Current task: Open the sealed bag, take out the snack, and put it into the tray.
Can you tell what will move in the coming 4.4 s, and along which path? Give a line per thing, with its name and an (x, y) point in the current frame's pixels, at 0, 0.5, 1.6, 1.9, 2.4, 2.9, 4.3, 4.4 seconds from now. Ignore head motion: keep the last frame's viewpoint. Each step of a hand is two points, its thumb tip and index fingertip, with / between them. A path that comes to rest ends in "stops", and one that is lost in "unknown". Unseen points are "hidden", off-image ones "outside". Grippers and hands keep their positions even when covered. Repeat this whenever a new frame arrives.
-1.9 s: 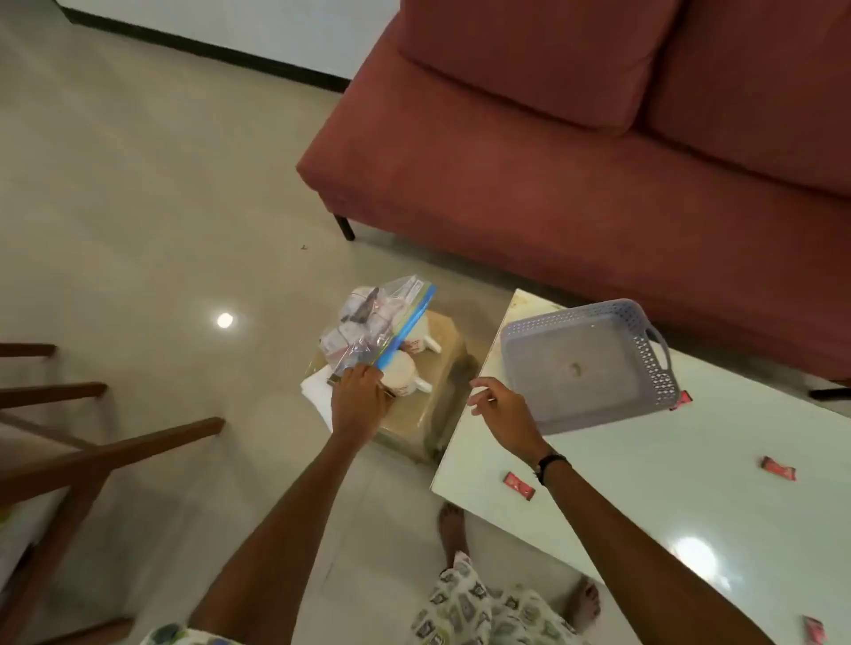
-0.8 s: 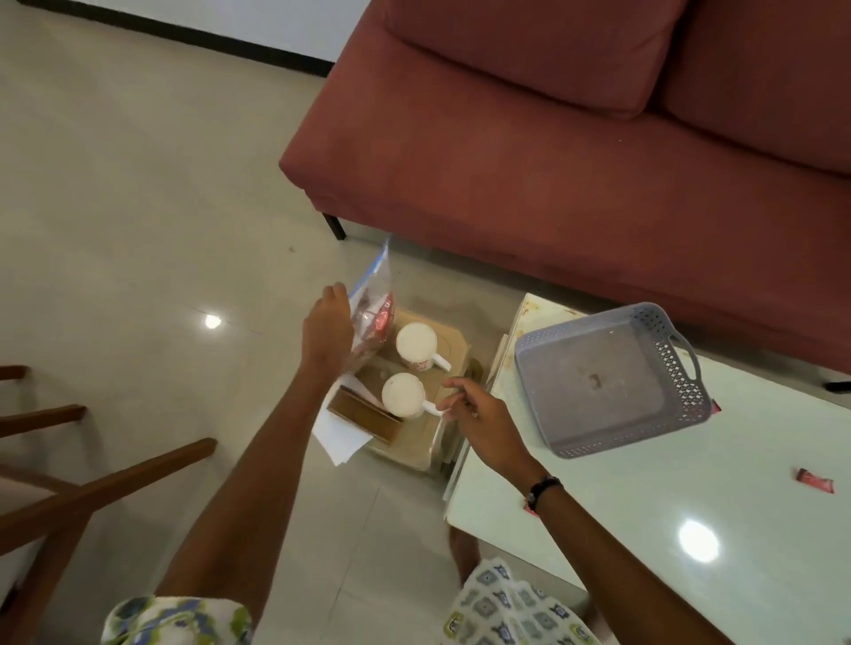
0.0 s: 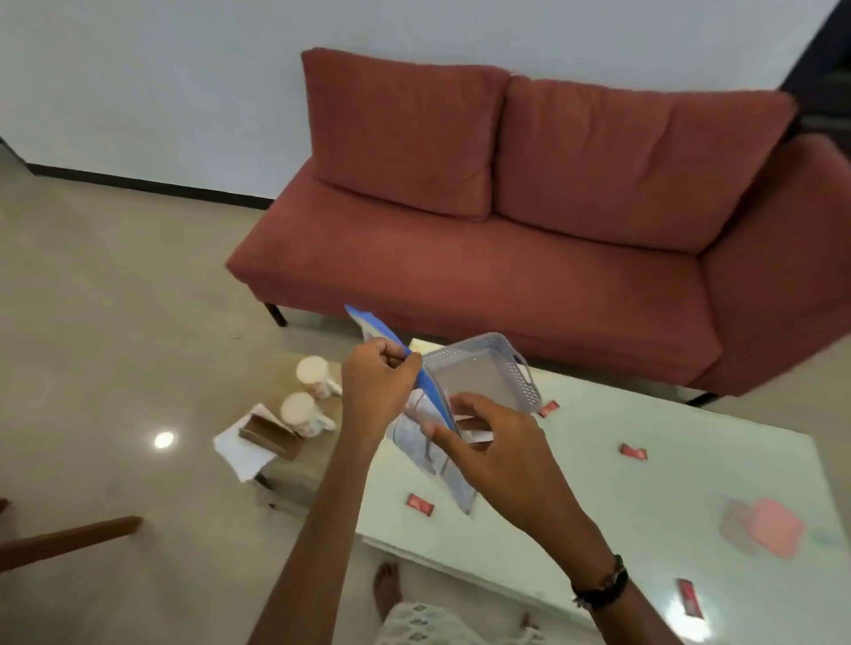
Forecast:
clear zip bag with blue seal: (423, 412) (627, 523) (644, 551) (656, 534) (655, 549) (659, 544) (633, 555) (642, 565)
left hand: (419, 355)/(411, 367) (626, 439)/(618, 456) (648, 537)/(651, 530) (659, 550)/(651, 528) (648, 559)/(656, 589) (647, 543)/(673, 577) (622, 566)/(630, 596) (627, 573)/(634, 607)
right hand: (426, 423)/(443, 398) (658, 517)/(651, 516) (663, 543)/(660, 542) (663, 540)/(652, 542) (657, 568)/(659, 582) (668, 547)/(677, 575) (665, 556)/(676, 584) (643, 537)/(655, 547)

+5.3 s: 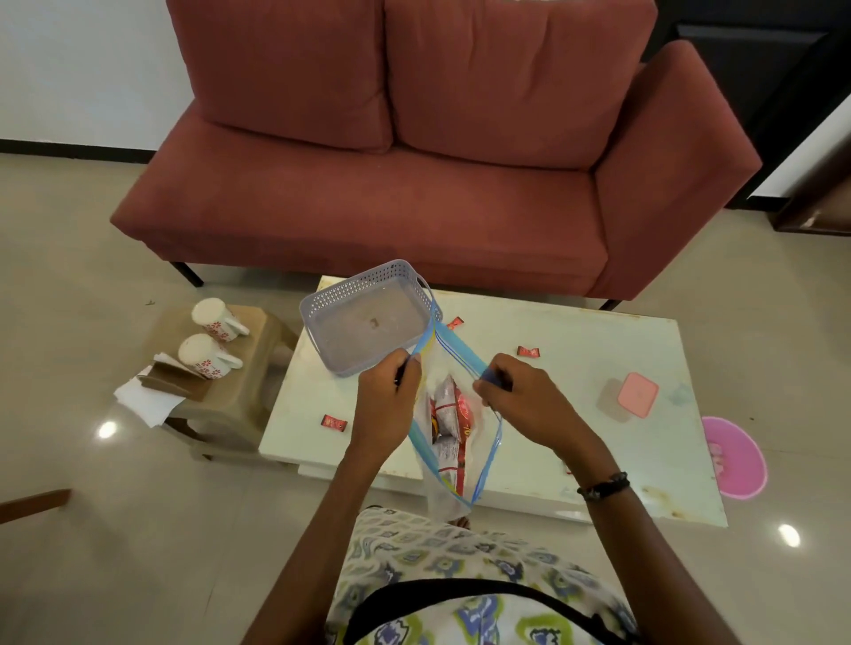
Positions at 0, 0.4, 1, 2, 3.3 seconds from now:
clear zip bag with blue seal: (455, 415) (444, 412) (449, 431) (447, 412) (339, 272)
red and orange snack packet: hidden hidden hidden (445, 404) (419, 216)
red and yellow snack packet with white back: hidden hidden hidden (452, 450) (337, 290)
left hand: (415, 355)/(406, 384) (409, 354)/(400, 386) (412, 365)/(410, 392) (403, 351)/(399, 380) (295, 246)/(301, 261)
right hand: (473, 382)/(484, 389) (458, 348)/(468, 357) (458, 400)/(442, 403) (452, 374)/(440, 371) (441, 223)/(444, 220)

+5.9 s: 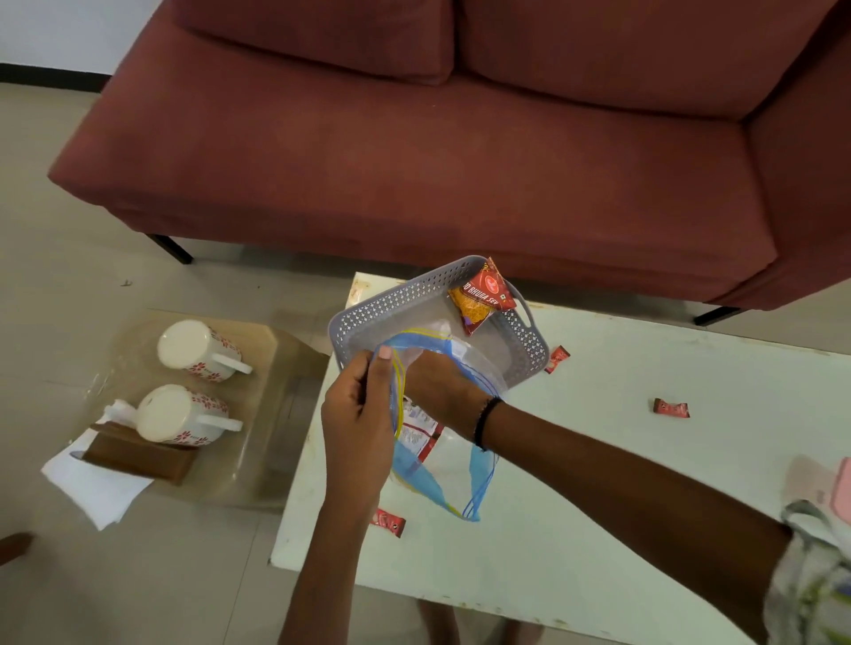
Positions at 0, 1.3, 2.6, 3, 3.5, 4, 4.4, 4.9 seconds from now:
clear zip bag with blue seal: (439, 426) (422, 347) (437, 369) (451, 404) (469, 366) (407, 355) (389, 361) (385, 362)
black and white salted peanuts packet: hidden (533, 313) (517, 338) stops
red and yellow snack packet with white back: (420, 430) (406, 361) hidden hidden hidden (552, 248) (497, 333) (468, 328)
left hand: (380, 347)/(394, 388) (368, 278)/(372, 322) (382, 308)/(396, 342) (397, 339)/(413, 366) (391, 325)/(402, 353) (336, 314)/(349, 351) (310, 320)/(321, 365) (312, 326)/(322, 367)
right hand: (407, 389)/(409, 384) (563, 299)/(558, 299) (412, 386)/(409, 384) (430, 384)/(438, 355) (460, 350)/(446, 292) (567, 248)/(571, 143) (509, 312)/(494, 309) (484, 323)/(477, 320)

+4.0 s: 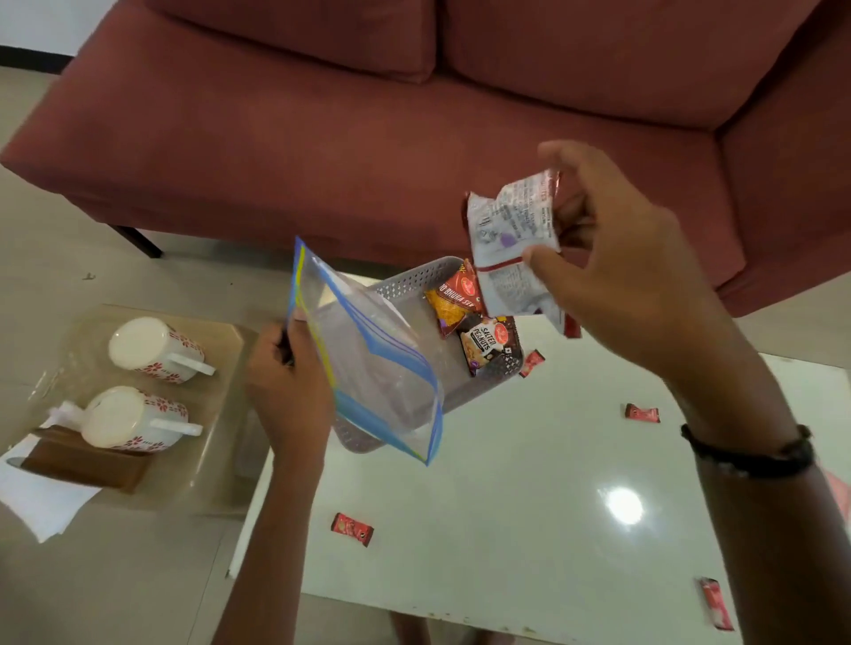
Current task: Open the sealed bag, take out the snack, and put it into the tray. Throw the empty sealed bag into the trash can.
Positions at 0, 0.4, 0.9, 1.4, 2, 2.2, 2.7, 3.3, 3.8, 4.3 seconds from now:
clear zip bag with blue seal: (370, 359) (351, 366) (349, 369) (397, 363) (599, 431) (774, 540) outside outside outside outside
red and yellow snack packet with white back: (519, 250) (469, 336) (443, 330) stops
left hand: (293, 315)/(306, 354) (265, 320)/(276, 369) (269, 326)/(279, 371) (327, 308)/(336, 351) (656, 441)/(648, 414) outside/(804, 502) outside outside outside outside
right hand: (531, 250)/(536, 140) (481, 315)/(466, 312) (458, 326)/(451, 323) (431, 284)/(433, 273) (651, 494)/(647, 445) outside outside outside outside outside/(850, 558)

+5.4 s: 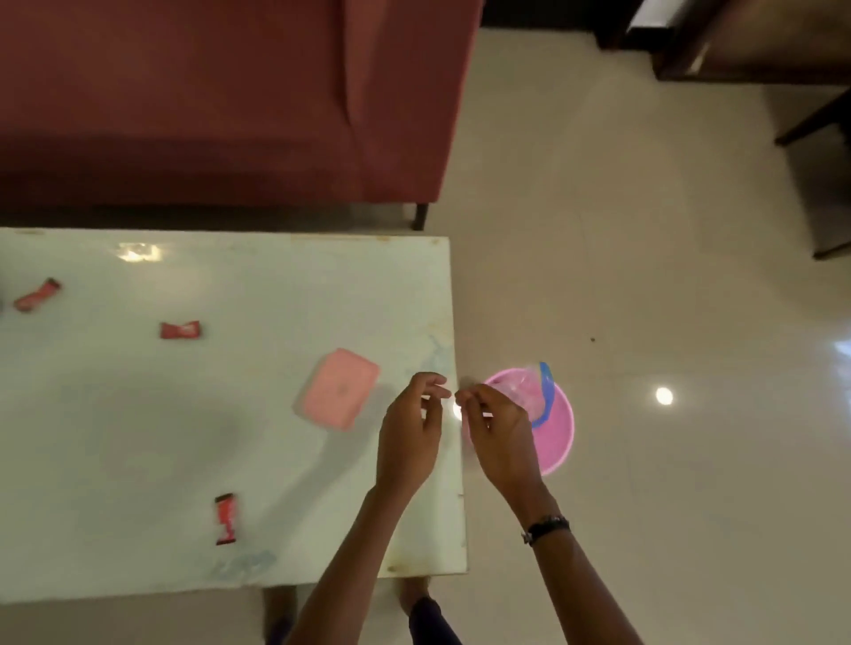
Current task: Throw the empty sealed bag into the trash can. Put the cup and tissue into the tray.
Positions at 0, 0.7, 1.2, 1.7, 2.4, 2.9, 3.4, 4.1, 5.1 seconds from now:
left hand: (433, 396)/(445, 379) outside outside outside outside outside outside outside outside
right hand: (473, 397)/(456, 402) outside outside outside outside outside outside outside outside

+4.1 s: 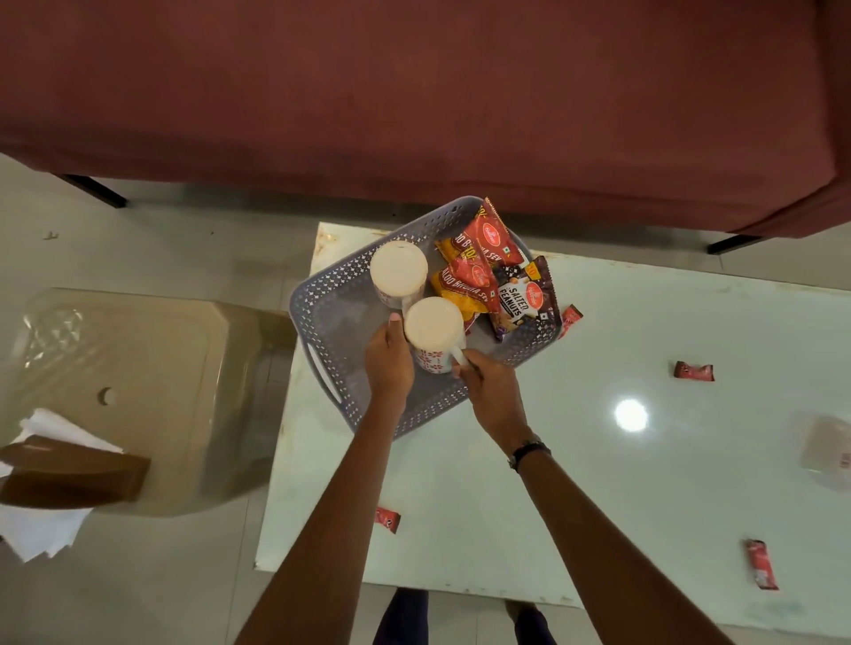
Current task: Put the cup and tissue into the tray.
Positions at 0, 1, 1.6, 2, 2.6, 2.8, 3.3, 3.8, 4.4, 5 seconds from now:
brown wooden tissue holder: (69, 475) (69, 475) (69, 475) (48, 471) (120, 411) (253, 354) (358, 348) stops
stack of white tissues: (48, 495) (48, 495) (48, 495) (48, 495) (48, 495) (48, 495) (48, 495) (48, 495) (48, 495) (47, 474)
left hand: (398, 318)/(414, 329) (348, 363)/(355, 359) (43, 512)/(33, 499) (29, 516)/(12, 508) (96, 473)/(83, 458) (192, 421)/(187, 396) (354, 383)/(333, 342) (358, 386)/(341, 345) (95, 465)/(92, 446) (38, 504)/(18, 522)
right hand: (460, 362)/(456, 360) (431, 358)/(424, 345) (61, 466)/(67, 453) (63, 476)/(72, 469) (139, 417)/(136, 404) (271, 371)/(269, 359) (382, 360)/(382, 365) (386, 367)/(388, 362) (168, 382)/(164, 365) (75, 473)/(92, 426)

